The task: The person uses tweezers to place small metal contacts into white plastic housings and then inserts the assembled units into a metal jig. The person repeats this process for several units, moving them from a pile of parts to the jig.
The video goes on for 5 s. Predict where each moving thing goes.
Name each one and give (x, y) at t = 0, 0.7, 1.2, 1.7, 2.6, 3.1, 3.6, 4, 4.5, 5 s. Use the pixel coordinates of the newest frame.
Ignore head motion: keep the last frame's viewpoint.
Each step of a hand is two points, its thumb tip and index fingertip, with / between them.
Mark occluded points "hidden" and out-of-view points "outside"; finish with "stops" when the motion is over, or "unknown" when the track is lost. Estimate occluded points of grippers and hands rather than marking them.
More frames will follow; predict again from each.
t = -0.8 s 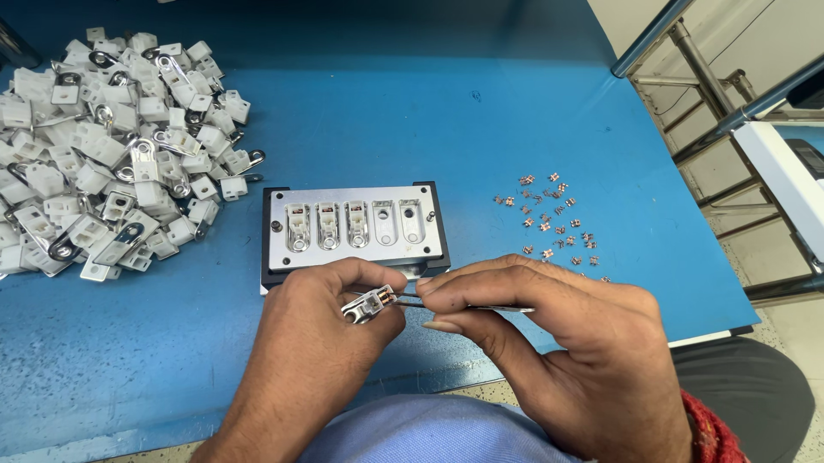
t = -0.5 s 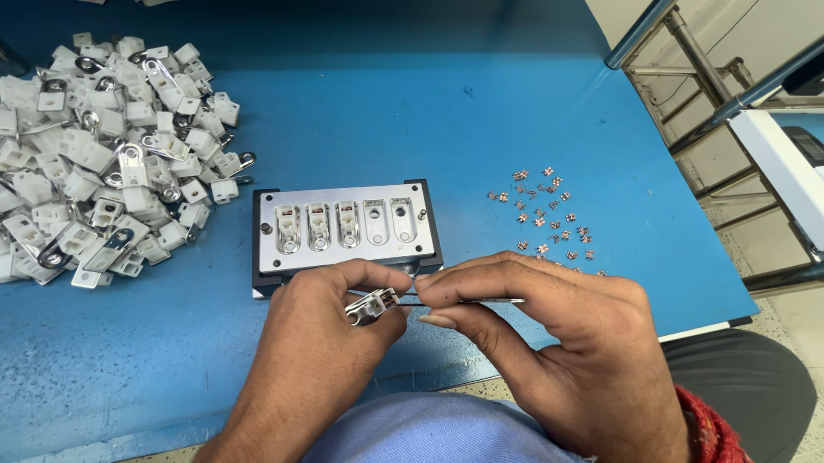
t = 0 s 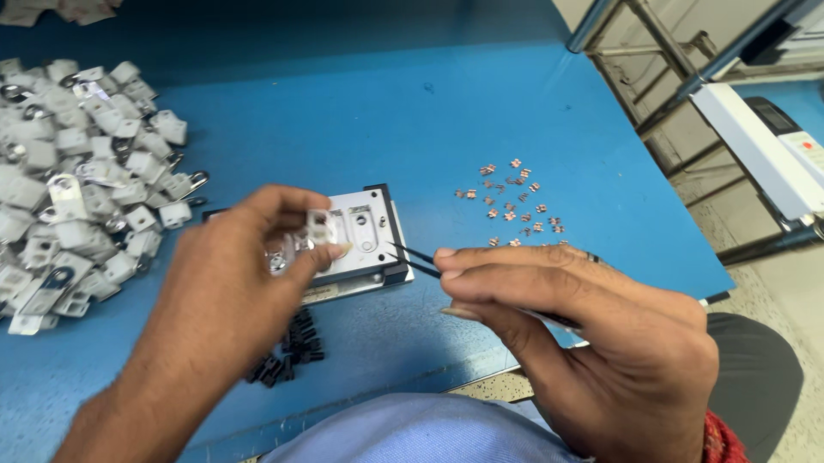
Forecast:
black metal tweezers: (474, 286) (479, 278) (476, 277) (482, 178) (436, 280) (409, 317) (391, 217) (382, 186) (395, 235) (397, 256)
white plastic housing with metal tab: (319, 231) (340, 231) stops
white plastic housing with metal tab: hidden hidden hidden hidden hidden hidden (213, 194) (267, 207) (320, 268) (303, 304)
small black plastic insert: hidden hidden hidden hidden hidden (348, 352) (318, 237) (306, 205) hidden hidden
left hand: (327, 267)/(310, 234) (257, 287)/(244, 272) (287, 362)/(282, 340) (319, 294)/(331, 301) (362, 302)/(377, 340) (221, 193)/(199, 167) (169, 192)/(188, 196) (226, 210)/(244, 212) (314, 309)/(333, 240) (340, 309)/(335, 288)
right hand: (456, 299)/(458, 272) (471, 296)/(471, 264) (460, 288)/(452, 260) (450, 201)/(470, 190) (386, 307)/(375, 268) (349, 366)/(349, 328) (326, 259)/(336, 235) (319, 213)/(334, 193) (340, 282)/(367, 264) (344, 297)/(358, 282)

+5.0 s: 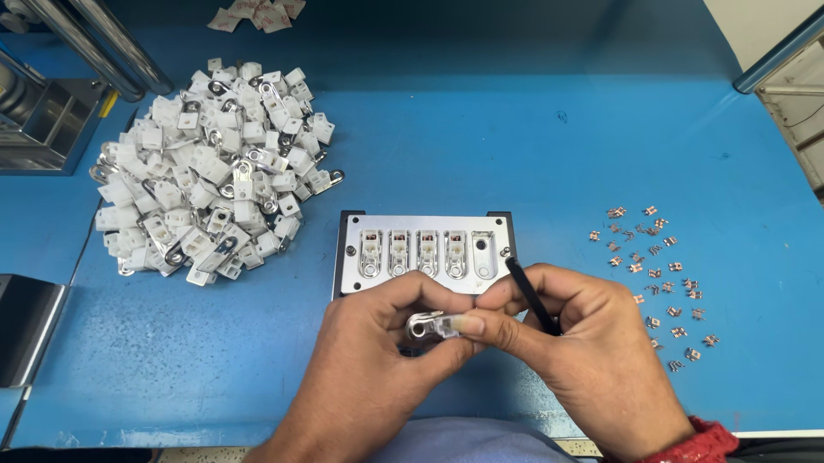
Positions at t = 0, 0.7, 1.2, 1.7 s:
black metal tweezers: (533, 298) (583, 327) (580, 299) (589, 299)
white plastic housing with metal tab: (435, 325) (434, 324) (444, 305) (475, 319)
left hand: (475, 343)/(470, 318) (472, 333)/(475, 318) (479, 322)/(476, 295) (528, 336)/(524, 301)
right hand: (473, 327)/(486, 315) (550, 345)/(546, 327) (578, 309)/(578, 300) (584, 302)/(584, 292)

